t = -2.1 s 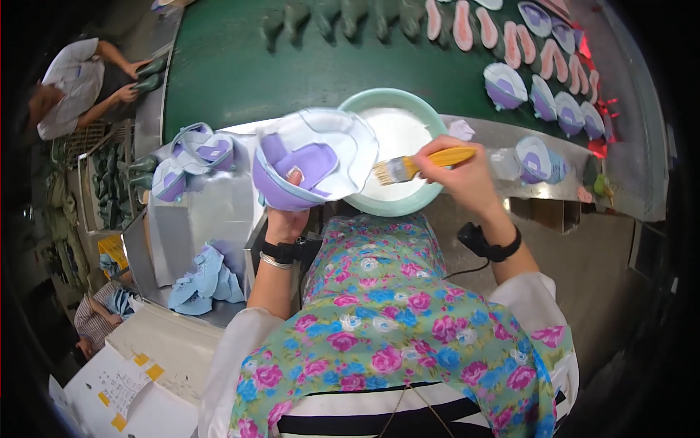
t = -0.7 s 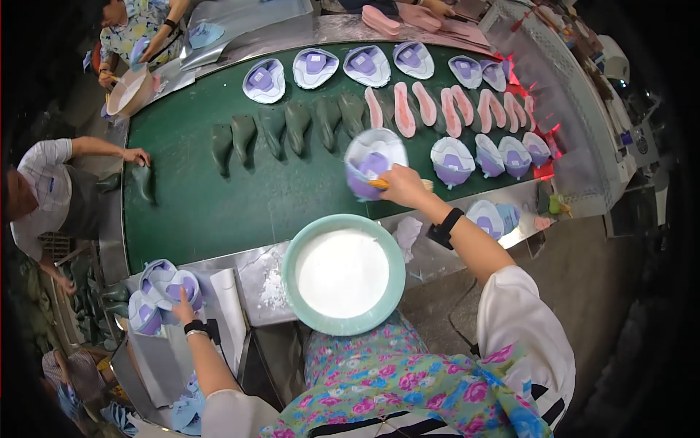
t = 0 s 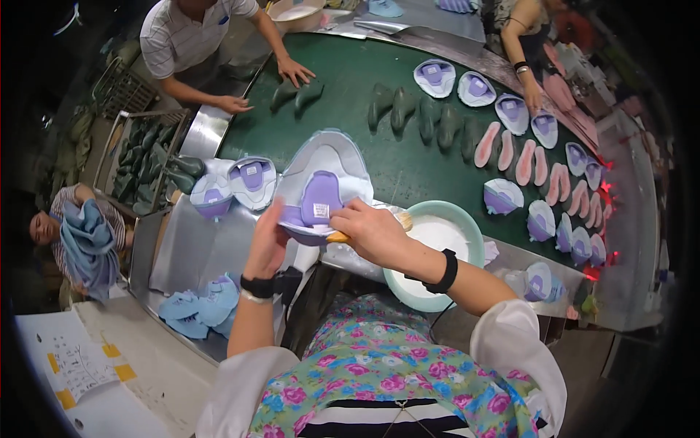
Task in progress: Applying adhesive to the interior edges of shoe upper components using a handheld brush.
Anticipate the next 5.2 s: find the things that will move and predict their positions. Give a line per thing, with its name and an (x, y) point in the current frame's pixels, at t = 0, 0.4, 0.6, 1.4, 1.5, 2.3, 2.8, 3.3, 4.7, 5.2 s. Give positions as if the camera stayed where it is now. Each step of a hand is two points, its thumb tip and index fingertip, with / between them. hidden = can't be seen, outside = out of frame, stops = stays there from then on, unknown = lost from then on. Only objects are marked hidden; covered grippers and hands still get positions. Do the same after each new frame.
yellow-handled brush: (366, 230) (358, 273) (463, 250) (449, 256) (449, 256) (477, 272) (432, 259) (472, 241) (297, 247) (308, 268)
purple and blue shoe upper: (323, 188) (306, 246) (330, 316) (385, 280) (394, 280) (384, 240) (379, 291) (394, 223) (492, 193) (492, 193)
purple and blue shoe upper: hidden hidden hidden (277, 266) (277, 266) (277, 266) (277, 266) (277, 266) (280, 230) (296, 235)
left hand: (284, 212)/(288, 199) (291, 270)/(294, 253) (300, 295)/(306, 282) (381, 283)/(381, 272) (391, 283)/(390, 270) (394, 253)/(391, 237) (395, 268)/(406, 255) (381, 248)/(385, 236) (256, 244)/(264, 244) (287, 258)/(275, 223)
right hand: (350, 239)/(333, 217) (351, 280)/(342, 266) (452, 244)/(450, 252) (448, 262)/(448, 253) (451, 261)/(451, 252) (474, 265)/(473, 270) (434, 267)/(429, 257) (451, 232)/(447, 232) (287, 256)/(288, 248) (299, 280)/(302, 267)

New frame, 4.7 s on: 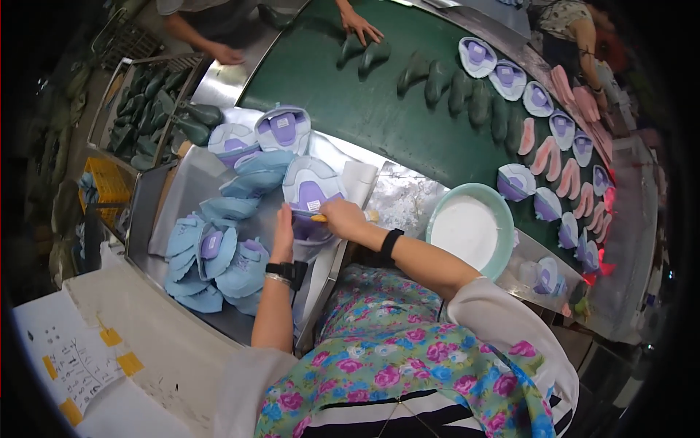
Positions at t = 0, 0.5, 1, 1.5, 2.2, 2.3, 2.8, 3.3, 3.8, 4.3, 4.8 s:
yellow-handled brush: (334, 218) (380, 252) (478, 245) (495, 241) (514, 262) (518, 248) (491, 232) (489, 216) (496, 154) (522, 204) (467, 240)
purple and blue shoe upper: (313, 197) (360, 211) (398, 269) (438, 262) (456, 230) (454, 233) (451, 273) (417, 188) (483, 128) (515, 186) (515, 183)
purple and blue shoe upper: hidden (296, 213) (296, 213) (296, 213) (296, 213) (296, 213) (296, 213) (296, 213) (296, 213) (300, 211) (435, 179)
left hand: (283, 211)/(289, 211) (343, 235)/(327, 193) (381, 275)/(384, 260) (426, 257)/(428, 249) (446, 237)/(443, 219) (443, 236)/(441, 220) (438, 258)/(439, 270) (398, 209)/(396, 180) (273, 222)/(261, 225) (285, 230)/(282, 219) (377, 197)/(372, 167)
right hand: (322, 228)/(324, 219) (372, 267)/(371, 249) (476, 243)/(477, 241) (498, 246)/(498, 237) (514, 258)/(511, 262) (517, 246)/(516, 249) (490, 239)/(488, 234) (473, 223)/(471, 209) (490, 170)/(493, 161) (516, 199)/(516, 195) (442, 250)/(443, 230)

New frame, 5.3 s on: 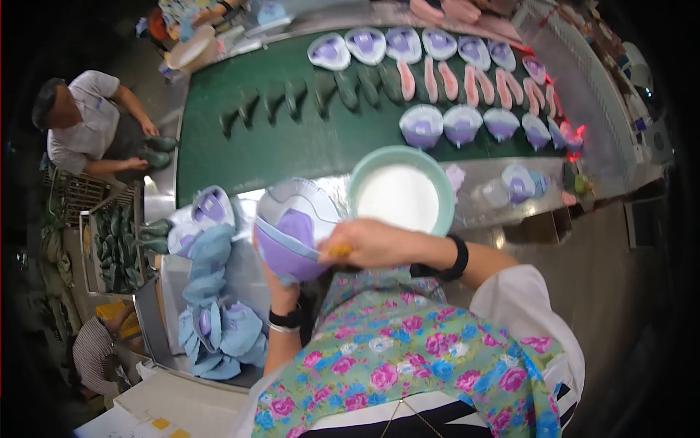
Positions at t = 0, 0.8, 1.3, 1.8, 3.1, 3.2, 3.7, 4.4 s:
yellow-handled brush: (341, 250) (414, 189) (433, 199) (426, 187) (376, 152) (388, 133) (386, 115) (300, 237)
purple and blue shoe upper: (295, 228) (361, 240) (367, 219) (349, 213) (342, 165) (366, 136) (438, 115) (424, 120)
purple and blue shoe upper: (211, 245) (211, 245) (211, 245) (211, 245) (211, 245) (216, 256) (181, 222) (276, 221)
left hand: (293, 260)/(281, 242) (349, 245)/(347, 235) (360, 224)/(354, 208) (337, 220)/(334, 211) (270, 205)/(261, 189) (208, 246)/(196, 238) (167, 245)/(167, 237) (268, 254)/(255, 229)
right hand: (334, 256)/(331, 250) (413, 192)/(412, 185) (426, 198)/(428, 202) (423, 184)/(427, 187) (372, 174)/(370, 163) (388, 149)/(388, 141) (377, 128)/(376, 115) (298, 260)/(281, 240)

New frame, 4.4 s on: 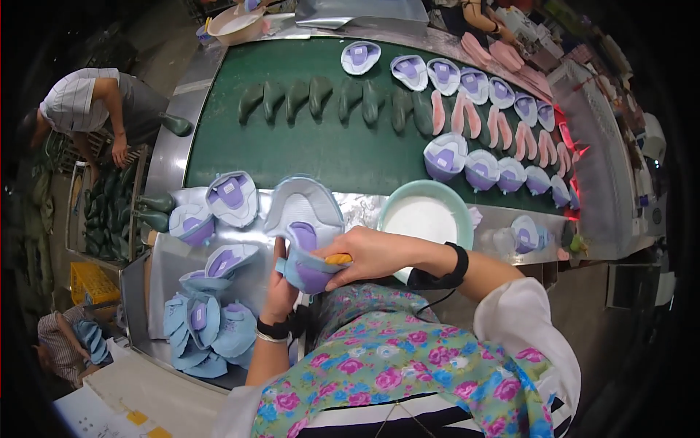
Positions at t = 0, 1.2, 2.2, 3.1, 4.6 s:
yellow-handled brush: (339, 258) (436, 236) (462, 249) (437, 252) (445, 174)
purple and blue shoe upper: (305, 232) (371, 312) (391, 243) (407, 272) (428, 161)
left hand: (292, 263)/(279, 233) (354, 320)/(347, 296) (374, 250)/(369, 235) (386, 254)/(394, 246) (217, 188)/(220, 180)
right hand: (334, 281)/(318, 257) (432, 235)/(433, 234) (458, 248)/(458, 253) (441, 255)/(433, 248) (435, 178)/(434, 170)

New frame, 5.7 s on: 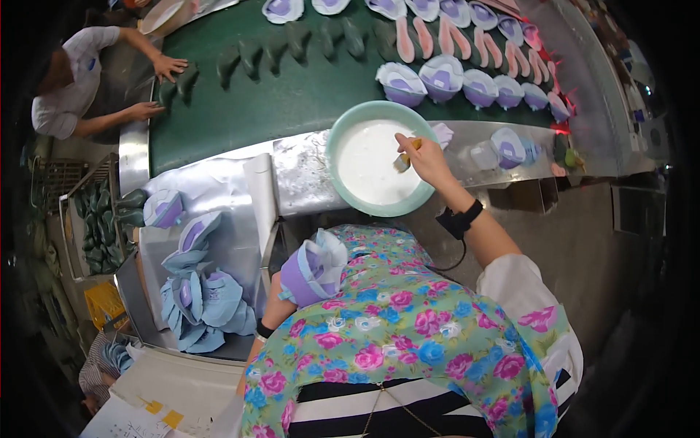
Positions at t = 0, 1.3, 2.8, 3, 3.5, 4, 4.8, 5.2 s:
yellow-handled brush: (407, 154) (435, 175) (346, 100) (332, 93) (387, 83) (361, 68) (330, 159) (390, 163)
purple and blue shoe upper: (314, 268) (347, 162) (308, 107) (312, 88) (373, 70) (388, 68) (396, 78) (396, 78)
purple and blue shoe upper: (163, 208) (163, 208) (163, 208) (161, 211) (171, 199) (271, 130) (303, 130) (312, 156)
left hand: (290, 271)/(289, 251) (335, 178)/(323, 157) (303, 128)/(283, 101) (186, 184)/(172, 187) (171, 207)/(171, 214) (249, 148)/(245, 144) (261, 144)/(276, 136) (298, 170)/(283, 138)
right hand: (395, 144)/(405, 153) (432, 172)/(431, 177) (335, 128)/(336, 114) (332, 111)/(335, 99) (378, 86)/(380, 86) (351, 79)/(353, 67) (319, 182)/(317, 154) (367, 174)/(356, 170)

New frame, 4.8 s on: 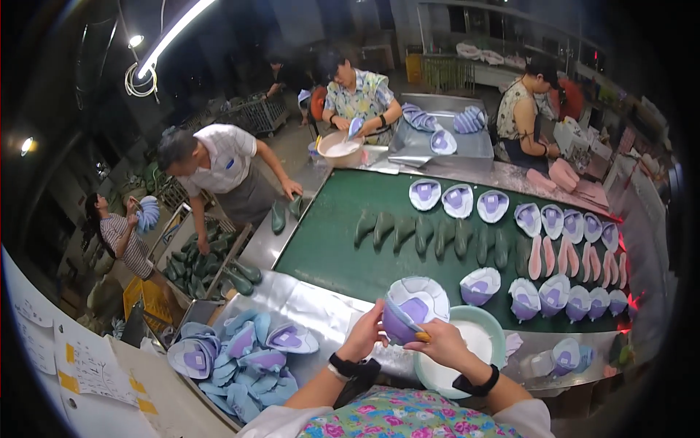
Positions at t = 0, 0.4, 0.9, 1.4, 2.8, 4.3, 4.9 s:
yellow-handled brush: (423, 336) (460, 350) (496, 345) (482, 350) (480, 347) (441, 314) (372, 320)
purple and blue shoe upper: (415, 310) (411, 328) (390, 386) (406, 376) (412, 374) (478, 280) (478, 280)
purple and blue shoe upper: (292, 338) (292, 338) (292, 338) (292, 338) (292, 338) (298, 353) (359, 288)
left hand: (384, 307)/(394, 305) (401, 334)/(400, 310) (384, 385)/(389, 375) (398, 370)/(401, 365) (425, 354)/(431, 351) (289, 336)/(289, 328) (330, 300)/(339, 289)
right hand: (409, 348)/(416, 330) (443, 353)/(437, 349) (494, 346)/(496, 345) (479, 353)/(482, 349) (479, 353)/(479, 347) (441, 316)/(437, 312) (364, 328)/(362, 316)

